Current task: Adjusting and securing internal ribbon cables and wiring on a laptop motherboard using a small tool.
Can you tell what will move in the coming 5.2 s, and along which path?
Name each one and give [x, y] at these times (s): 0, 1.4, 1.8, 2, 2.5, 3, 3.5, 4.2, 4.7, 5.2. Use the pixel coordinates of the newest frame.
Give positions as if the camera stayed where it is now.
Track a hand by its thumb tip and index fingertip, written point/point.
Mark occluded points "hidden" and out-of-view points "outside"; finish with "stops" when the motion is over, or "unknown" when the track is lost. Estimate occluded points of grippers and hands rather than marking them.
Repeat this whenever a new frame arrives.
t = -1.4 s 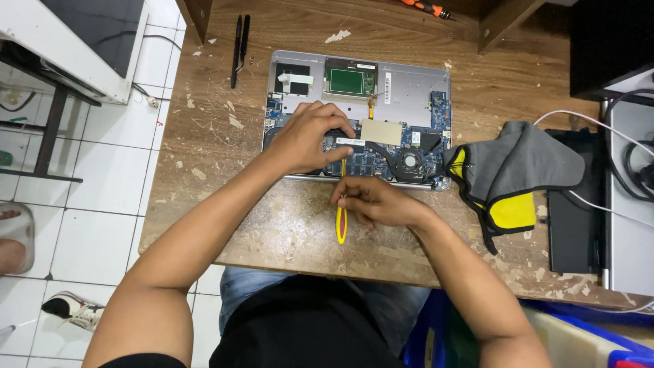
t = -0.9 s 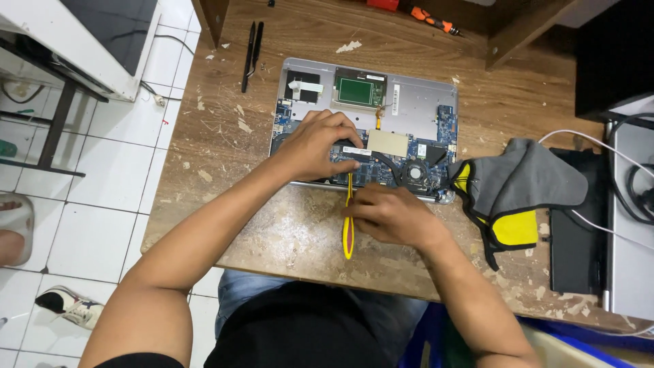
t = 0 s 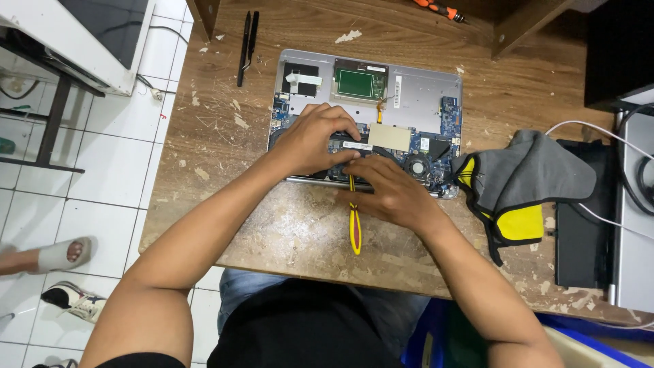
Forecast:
yellow and red handled small tool: [355, 218] [342, 229] [342, 227] [347, 219] [345, 215] [344, 210] [348, 216] [345, 228] stops
right hand: [353, 204]/[339, 195] [342, 218]/[333, 208] [341, 217]/[332, 208] [349, 208]/[336, 198] [350, 206]/[332, 194] [349, 199]/[333, 188] [351, 202]/[333, 191] [350, 213]/[332, 206] stops

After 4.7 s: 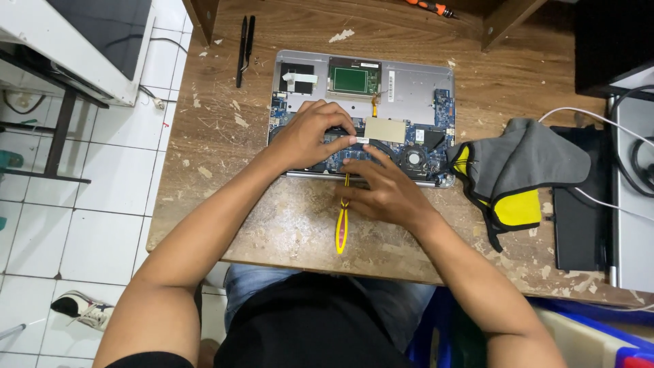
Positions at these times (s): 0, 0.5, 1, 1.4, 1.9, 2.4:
yellow and red handled small tool: [342, 217] [347, 218] [347, 205] [347, 200] [351, 207] [350, 213]
right hand: [348, 204]/[331, 194] [350, 203]/[333, 196] [352, 193]/[337, 186] [352, 188]/[336, 181] [354, 193]/[335, 187] [353, 198]/[336, 193]

